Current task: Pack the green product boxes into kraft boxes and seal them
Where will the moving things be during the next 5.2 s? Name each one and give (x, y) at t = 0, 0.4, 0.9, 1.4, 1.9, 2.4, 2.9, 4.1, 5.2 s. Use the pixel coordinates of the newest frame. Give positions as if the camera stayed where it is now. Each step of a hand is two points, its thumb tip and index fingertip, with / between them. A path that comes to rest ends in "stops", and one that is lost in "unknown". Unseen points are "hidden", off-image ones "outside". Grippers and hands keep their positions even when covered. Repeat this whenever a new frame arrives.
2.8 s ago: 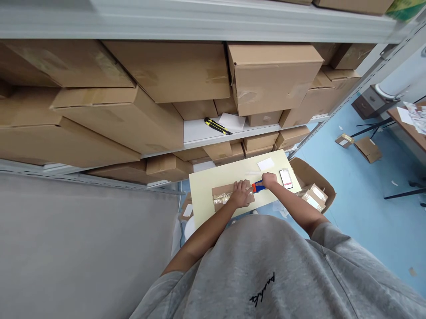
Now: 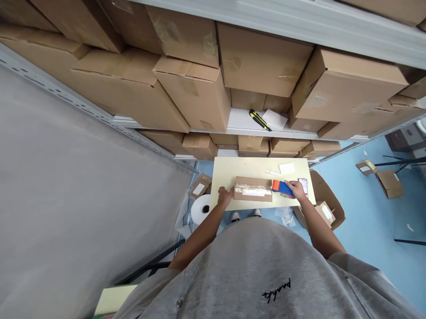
small taped kraft box: (253, 189) (253, 189) (252, 189) (251, 190) (275, 185) (256, 189) stops
orange and blue tape dispenser: (282, 188) (282, 188) (286, 189) (290, 190) (289, 180) (281, 184) (285, 186) (287, 186) (289, 185)
left hand: (234, 185)/(230, 186) (260, 205)/(264, 178) (255, 202)/(265, 180) (257, 204)/(270, 183) (267, 198)/(270, 177) (247, 204)/(250, 183) (250, 203)/(254, 182) (257, 203)/(269, 183) (240, 202)/(244, 183)
right hand: (284, 180)/(292, 190) (283, 181)/(290, 190) (287, 181)/(293, 191) (290, 181)/(298, 191) (295, 170)/(298, 182) (284, 174)/(289, 185) (289, 176)/(292, 187) stops

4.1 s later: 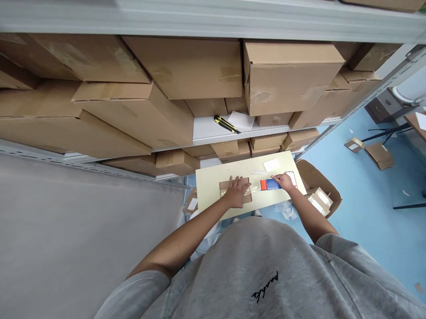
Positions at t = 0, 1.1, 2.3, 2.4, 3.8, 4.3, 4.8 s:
small taped kraft box: (236, 192) (239, 193) (239, 193) (239, 193) (243, 186) (237, 189) (230, 191)
orange and blue tape dispenser: (270, 184) (272, 182) (271, 180) (270, 181) (255, 181) (252, 181) (265, 177)
left hand: (244, 207)/(252, 185) (227, 210)/(228, 190) (254, 198)/(257, 178) (253, 199)/(257, 178) (237, 201)/(235, 182) (241, 199)/(235, 174) (228, 204)/(228, 178)
right hand: (271, 174)/(279, 184) (271, 173)/(278, 182) (270, 170)/(278, 179) (269, 171)/(277, 180) (259, 191)/(257, 176) (257, 188)/(250, 179) (269, 182)/(263, 172)

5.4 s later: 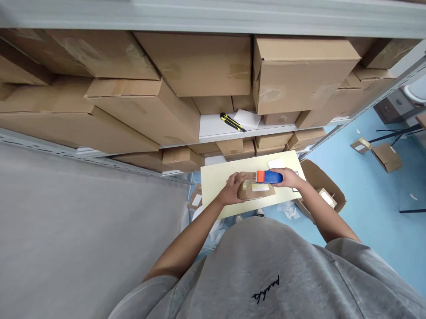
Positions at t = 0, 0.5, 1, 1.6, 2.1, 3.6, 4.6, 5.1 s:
small taped kraft box: (254, 187) (247, 191) stops
orange and blue tape dispenser: (269, 177) (259, 183) (257, 184) (253, 188) (254, 188) (273, 188) (272, 181) (273, 183)
left hand: (246, 200)/(246, 176) (233, 207)/(232, 183) (245, 206)/(245, 179) (244, 202)/(247, 180) (245, 203)/(248, 180) (247, 203)/(255, 182) (238, 187)/(229, 182) (236, 190)/(234, 190)
right hand: (272, 185)/(267, 172) (264, 189)/(257, 179) (261, 190)/(254, 177) (257, 196)/(256, 187) (259, 197)/(254, 185) (277, 194)/(271, 183) (271, 186)/(272, 178) (259, 186)/(263, 179)

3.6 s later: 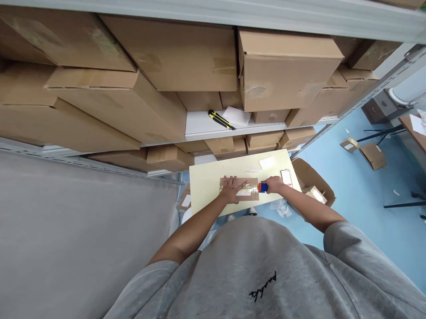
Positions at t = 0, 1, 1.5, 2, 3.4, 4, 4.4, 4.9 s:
small taped kraft box: (240, 190) (239, 190) (239, 192) (230, 189) (230, 187) (230, 183) (231, 181) (230, 178)
left hand: (237, 203)/(247, 181) (229, 186)/(220, 182) (226, 190)/(225, 190) (216, 192)/(213, 192) (215, 196)/(213, 190) (208, 193)/(210, 191) (228, 180)/(229, 180) (258, 166)/(260, 162)
right hand: (268, 193)/(262, 182) (262, 185)/(264, 177) (250, 185)/(254, 178) (241, 187)/(245, 181) (248, 186)/(245, 181) (260, 171)/(258, 166) (267, 169)/(262, 160) (267, 163)/(264, 163)

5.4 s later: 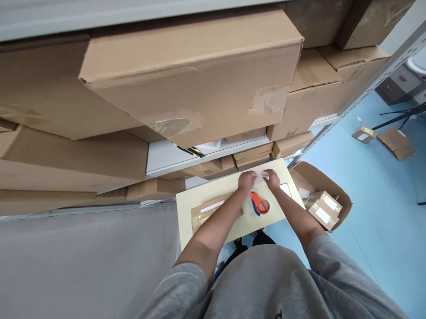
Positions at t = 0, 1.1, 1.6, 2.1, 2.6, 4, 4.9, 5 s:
white adhesive label: (260, 179) (259, 181) (259, 177) (245, 171) (224, 202) (177, 249) stops
left hand: (256, 176)/(257, 177) (257, 177)/(259, 178) (258, 175)/(258, 177) (245, 166)/(245, 170) (220, 193)/(219, 195) (155, 250)/(168, 243) stops
right hand: (265, 177)/(262, 171) (261, 175)/(259, 175) (259, 175)/(258, 171) (264, 174)/(261, 172) (228, 190)/(230, 188) (173, 232)/(175, 233) (168, 234)/(173, 235) (168, 234)/(173, 235)

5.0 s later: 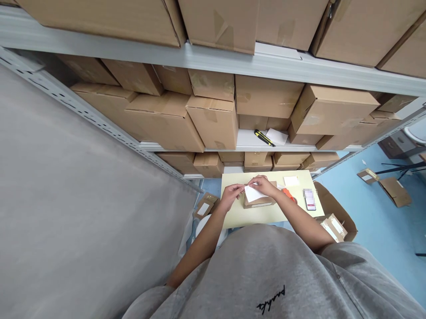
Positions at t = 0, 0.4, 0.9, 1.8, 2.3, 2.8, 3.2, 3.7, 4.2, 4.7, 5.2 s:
white adhesive label: (254, 193) (253, 193) (248, 189) (247, 190) (251, 183) (263, 174) (260, 184) (264, 186) (288, 192) (301, 198) (277, 188)
left hand: (246, 187)/(245, 188) (245, 187)/(245, 188) (244, 187)/(243, 188) (247, 187)/(246, 188) (233, 191)/(232, 194) unknown
right hand: (247, 184)/(247, 187) (247, 184)/(247, 187) (246, 185)/(246, 182) (245, 187)/(243, 188) (257, 177)/(256, 179) (269, 177)/(266, 178) (268, 183)/(266, 183) (276, 185)/(273, 183) (303, 198)/(302, 189) (307, 208)/(309, 201) unknown

